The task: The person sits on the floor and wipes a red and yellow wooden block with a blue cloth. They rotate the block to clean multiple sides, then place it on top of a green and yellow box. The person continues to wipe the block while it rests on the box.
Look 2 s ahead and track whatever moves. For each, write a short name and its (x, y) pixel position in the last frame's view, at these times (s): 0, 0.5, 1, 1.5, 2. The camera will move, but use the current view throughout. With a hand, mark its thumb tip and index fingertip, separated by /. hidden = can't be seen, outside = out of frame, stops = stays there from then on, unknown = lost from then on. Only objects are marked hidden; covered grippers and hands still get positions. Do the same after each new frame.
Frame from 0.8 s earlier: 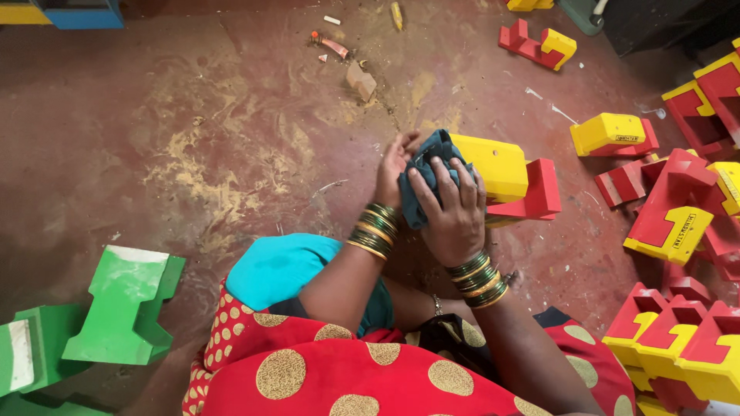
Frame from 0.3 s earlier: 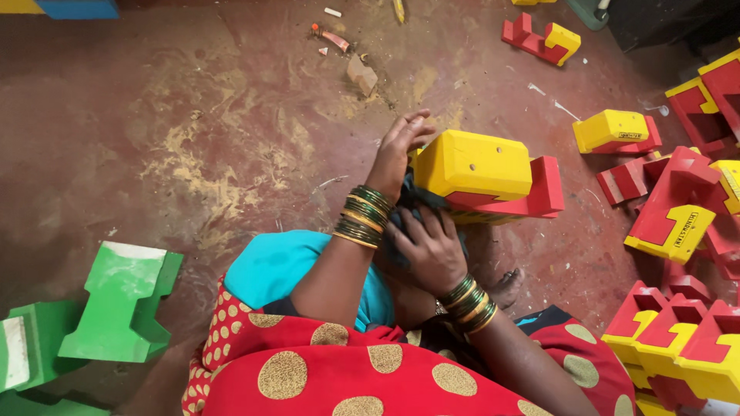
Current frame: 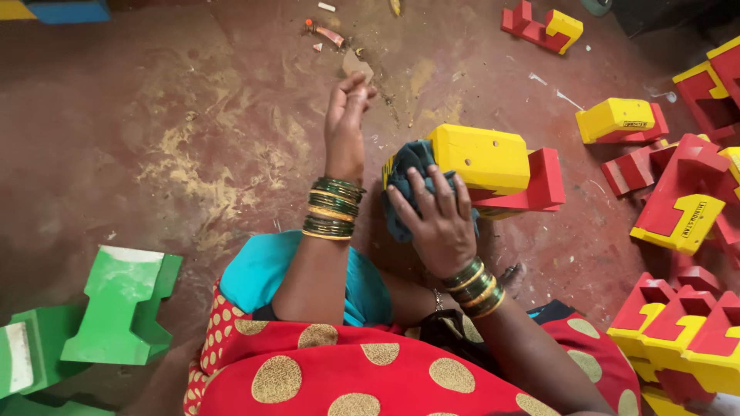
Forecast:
dark blue cloth: (416, 187) (434, 219) (482, 170) (481, 169) (499, 139)
left hand: (364, 91)/(369, 76) (447, 156)/(431, 112) (444, 150)/(431, 126) (446, 147)/(434, 126) (439, 140)/(435, 131)
right hand: (408, 218)/(393, 192) (436, 231)/(435, 207) (498, 188)/(513, 145) (486, 187)/(511, 142) (501, 161)/(519, 121)

